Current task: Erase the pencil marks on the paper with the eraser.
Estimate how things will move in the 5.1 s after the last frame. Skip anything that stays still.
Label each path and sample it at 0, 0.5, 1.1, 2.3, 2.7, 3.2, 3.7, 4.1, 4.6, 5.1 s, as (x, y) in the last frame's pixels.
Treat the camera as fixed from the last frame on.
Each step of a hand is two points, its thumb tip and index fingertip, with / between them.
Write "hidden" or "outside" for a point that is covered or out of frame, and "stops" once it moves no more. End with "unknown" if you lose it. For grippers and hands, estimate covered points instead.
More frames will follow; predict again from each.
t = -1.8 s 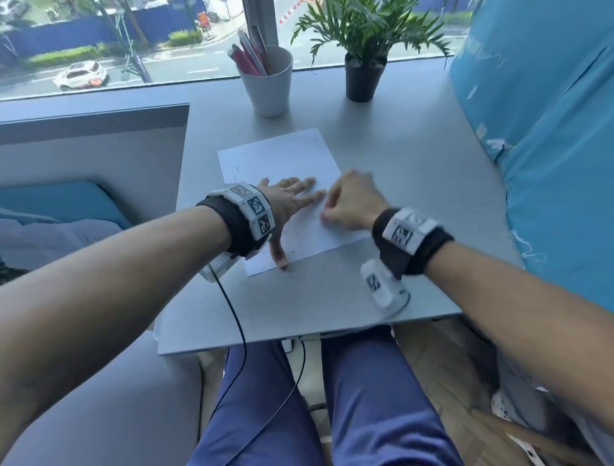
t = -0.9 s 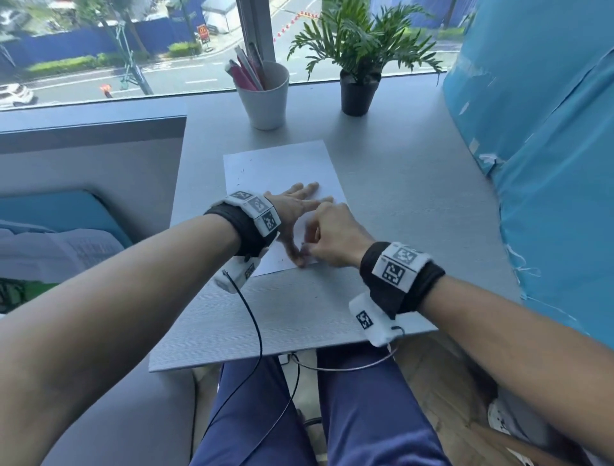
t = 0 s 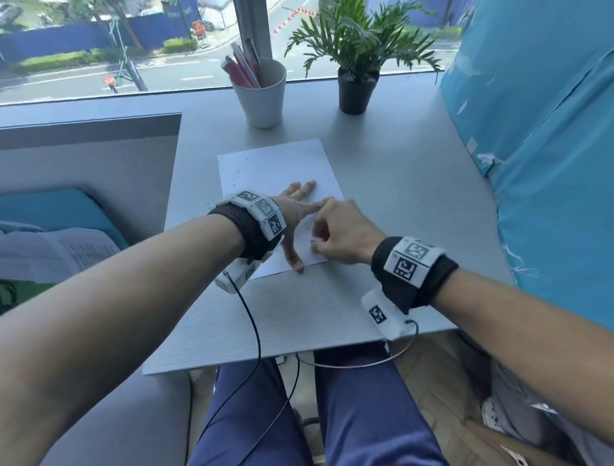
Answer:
left hand: (296, 273)/(330, 198) (295, 273)/(329, 197) (294, 273)/(331, 196) (314, 273)/(323, 217) (314, 275)/(324, 205) (338, 335)/(355, 276) (341, 318)/(343, 260) (268, 252)/(235, 207) (270, 287)/(258, 233) (293, 329)/(287, 268)
right hand: (317, 244)/(320, 248) (328, 228)/(330, 228) (333, 224)/(336, 222) (328, 230)/(328, 224) (316, 235)/(319, 233) (324, 231)/(326, 225) stops

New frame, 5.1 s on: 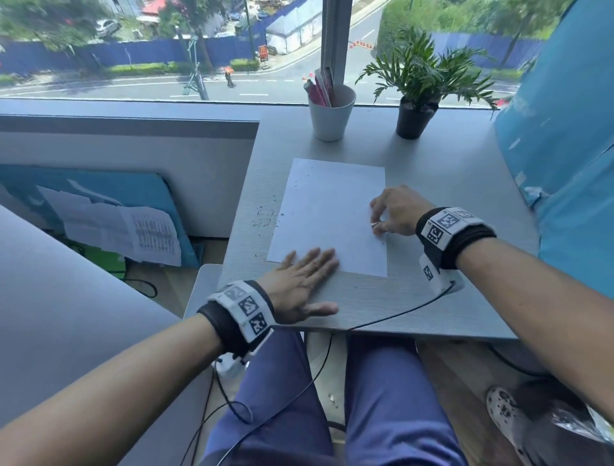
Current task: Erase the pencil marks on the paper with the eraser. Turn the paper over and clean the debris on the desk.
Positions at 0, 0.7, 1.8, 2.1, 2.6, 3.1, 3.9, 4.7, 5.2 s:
white sheet of paper: (334, 213) (334, 213) (334, 213) (338, 212) (337, 221) (335, 222) (336, 224) (313, 125) (350, 66)
small white eraser: (374, 225) (375, 223) (344, 220) (357, 232) (357, 238) (355, 241) (355, 243) hidden hidden
left hand: (337, 309)/(336, 258) (336, 257)/(347, 209) (337, 268)/(346, 208) (337, 226)/(333, 185) (314, 184)/(304, 163) (320, 173)/(310, 178) (295, 179)/(296, 166) (246, 95)/(258, 77) (264, 67)/(274, 44)
right hand: (375, 234)/(374, 228) (374, 226)/(373, 223) (341, 226)/(344, 225) (354, 233)/(358, 231) (356, 240)/(357, 236) (353, 244)/(354, 240) (351, 248)/(353, 246) (371, 127)/(379, 121) (426, 111)/(435, 103)

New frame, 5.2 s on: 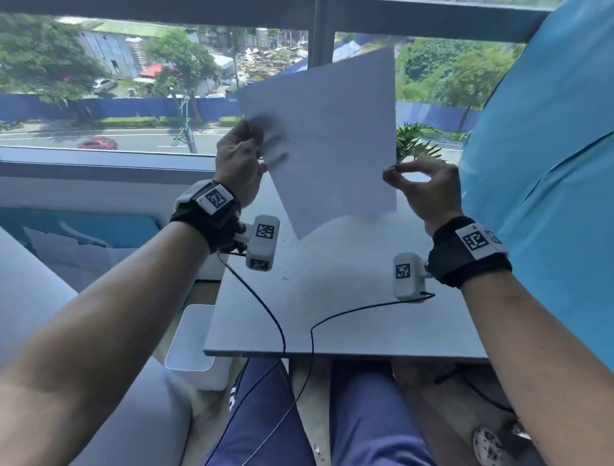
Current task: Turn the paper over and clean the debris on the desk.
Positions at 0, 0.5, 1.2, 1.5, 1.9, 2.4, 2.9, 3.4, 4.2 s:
white sheet of paper: (328, 139) (387, 201) (397, 251) (393, 240) (426, 205) (448, 228) (457, 225) (434, 201) (453, 196)
left hand: (264, 137)/(272, 123) (325, 199)/(323, 197) (312, 288)/(303, 255) (360, 317)/(361, 285) (306, 295)/(299, 260) (320, 288)/(310, 256) (377, 326)/(383, 292) (345, 351)/(357, 314) (311, 302)/(307, 267)
right hand: (385, 171)/(391, 165) (411, 205)/(413, 207) (404, 300)/(405, 298) (400, 288)/(402, 285) (422, 207)/(430, 207) (461, 241)/(463, 245) (459, 238)/(461, 239) (428, 213)/(431, 212) (458, 217)/(462, 219)

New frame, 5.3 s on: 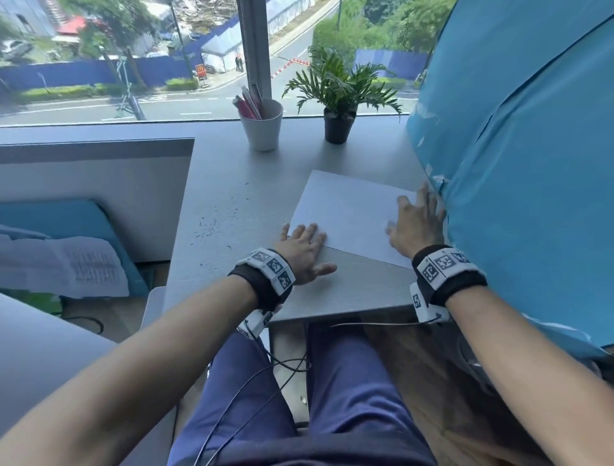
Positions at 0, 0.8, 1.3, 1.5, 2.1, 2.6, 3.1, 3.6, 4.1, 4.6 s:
left hand: (334, 265)/(324, 231) (273, 294)/(279, 250) (238, 265)/(240, 227) (230, 342)/(256, 295) (247, 190)/(247, 170) (225, 253)/(248, 219) (262, 235)/(275, 203) (260, 211)/(264, 189) (233, 270)/(241, 237) unknown
right hand: (390, 227)/(402, 205) (361, 270)/(369, 235) (355, 288)/(362, 259) (349, 288)/(351, 246) (359, 282)/(363, 254) (371, 279)/(377, 260) stops

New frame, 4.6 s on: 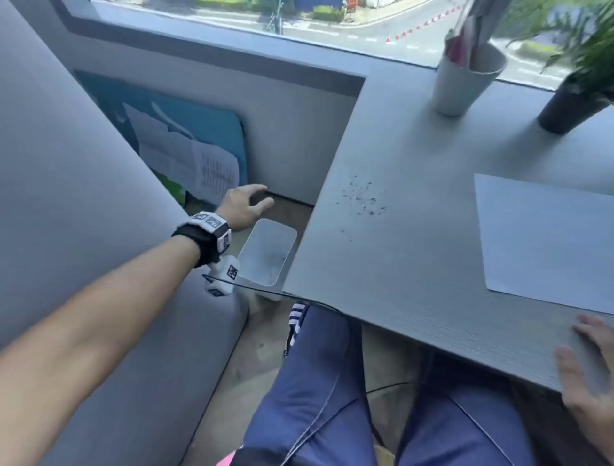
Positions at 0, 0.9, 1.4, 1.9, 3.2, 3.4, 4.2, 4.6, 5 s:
white plastic trash bin: (267, 256) hidden hidden hidden (271, 253) (266, 249) (269, 233) (270, 225) (271, 230)

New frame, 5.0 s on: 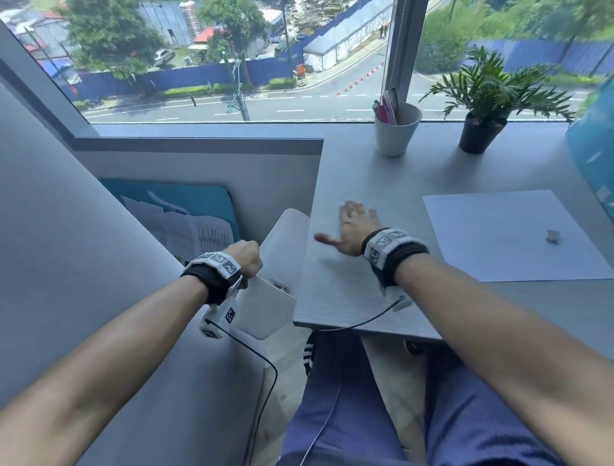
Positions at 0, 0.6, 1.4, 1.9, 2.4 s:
white plastic trash bin: (274, 274) (272, 293) (273, 309) (276, 305) hidden
left hand: (247, 260)/(248, 270) (237, 284)/(238, 296) (236, 307)/(236, 317) (248, 335)/(246, 339) unknown
right hand: (316, 234)/(346, 203) (289, 269)/(314, 230) (351, 333)/(353, 253) (376, 344)/(360, 264) unknown

